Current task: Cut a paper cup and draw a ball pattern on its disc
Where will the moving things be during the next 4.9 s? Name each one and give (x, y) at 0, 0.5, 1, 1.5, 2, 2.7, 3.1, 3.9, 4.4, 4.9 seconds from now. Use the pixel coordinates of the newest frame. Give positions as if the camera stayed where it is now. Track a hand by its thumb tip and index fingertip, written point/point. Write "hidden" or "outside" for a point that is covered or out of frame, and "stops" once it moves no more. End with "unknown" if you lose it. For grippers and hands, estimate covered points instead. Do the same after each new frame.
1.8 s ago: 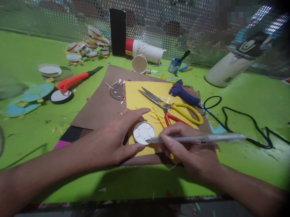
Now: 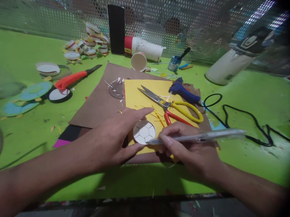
clear silver pen: (196, 137) (198, 138) (197, 139) (198, 141) stops
left hand: (141, 142)/(153, 110) (143, 142)/(155, 113) (141, 141)/(154, 115) (139, 141)/(155, 115) (141, 140)/(156, 114) stops

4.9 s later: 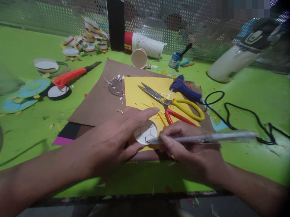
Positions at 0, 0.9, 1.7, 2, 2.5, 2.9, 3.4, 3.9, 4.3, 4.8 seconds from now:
white paper cup disc with ball pattern: (146, 132) (146, 133) (148, 135) (149, 138) (148, 135) (147, 131) (145, 132) (142, 129) stops
clear silver pen: (201, 138) (201, 139) (202, 139) (200, 140) (203, 141) (221, 132) (191, 141) (208, 138) (205, 134) (201, 133)
left hand: (141, 139)/(158, 112) (141, 139)/(158, 112) (145, 146)/(162, 116) (148, 151)/(165, 121) (146, 144)/(164, 118) (142, 141)/(155, 107) (151, 148)/(151, 107) (132, 144)/(152, 106) (143, 139)/(148, 103) (148, 146)/(151, 105)
right hand: (161, 139)/(160, 143) (161, 141)/(159, 145) (160, 141)/(160, 146) (157, 144)/(158, 149) (159, 143)/(159, 148) (178, 116)/(170, 112) (166, 126)/(156, 120) (173, 122)/(164, 118) (171, 124)/(161, 122) (168, 127)/(166, 132)

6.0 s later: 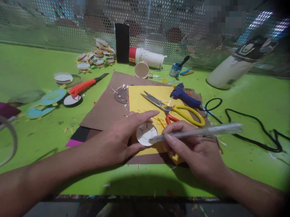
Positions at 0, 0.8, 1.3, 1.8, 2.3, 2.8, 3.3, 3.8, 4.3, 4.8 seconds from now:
left hand: (148, 144)/(160, 113) (148, 143)/(158, 113) (147, 143)/(158, 114) (148, 143)/(158, 114) (147, 144)/(158, 115) (147, 144)/(157, 115) (148, 144)/(157, 115) (148, 145)/(159, 117) (148, 144)/(159, 118) (148, 144)/(163, 119)
right hand: (164, 136)/(165, 140) (163, 136)/(161, 139) (163, 136)/(162, 139) (163, 137)/(163, 141) (163, 138)/(162, 141) (163, 138)/(163, 141) (163, 139)/(162, 143) (165, 139)/(166, 141) (163, 142)/(163, 144) (163, 142)/(163, 145)

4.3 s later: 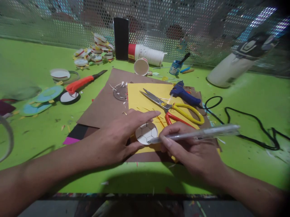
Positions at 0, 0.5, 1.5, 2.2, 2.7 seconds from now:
clear silver pen: (194, 134) (195, 135) (197, 136) (196, 137) (217, 127)
left hand: (147, 142)/(158, 115) (147, 142)/(162, 117) (144, 143)/(163, 120) (146, 143)/(163, 119) (144, 142)/(156, 113)
right hand: (162, 140)/(162, 142) (162, 140)/(162, 143) (163, 141)/(162, 144) (162, 142)/(161, 144) (177, 126)/(175, 129)

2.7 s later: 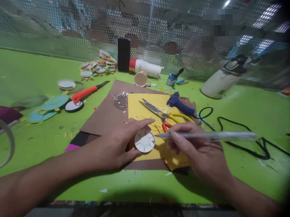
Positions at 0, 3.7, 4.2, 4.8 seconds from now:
white paper cup disc with ball pattern: (145, 141) (141, 133) stops
clear silver pen: (205, 136) hidden (183, 129) (187, 131)
left hand: (142, 150)/(154, 122) (144, 145)/(145, 113) (136, 148)/(152, 116) (136, 140)/(148, 113)

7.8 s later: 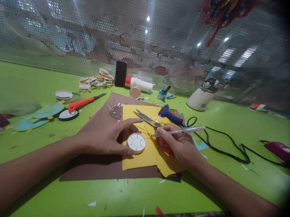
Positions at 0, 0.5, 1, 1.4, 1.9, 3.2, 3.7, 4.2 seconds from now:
clear silver pen: (178, 132) (178, 134) (177, 138) (171, 137) (157, 139) (145, 141) stops
black and blue brush pen: (166, 91) (166, 91) (166, 91) (166, 91) (166, 91) hidden (184, 76) (170, 103)
left hand: (137, 153)/(142, 121) (137, 151)/(142, 121) (137, 152)/(141, 121) (133, 156)/(140, 127) (134, 156)/(141, 133) (130, 153)/(142, 130) (132, 155)/(142, 130) (136, 153)/(141, 128)
right hand: (158, 128)/(158, 136) (161, 131)/(158, 123) (160, 132)/(157, 132) (161, 131)/(156, 122) (160, 139)/(150, 124) unknown

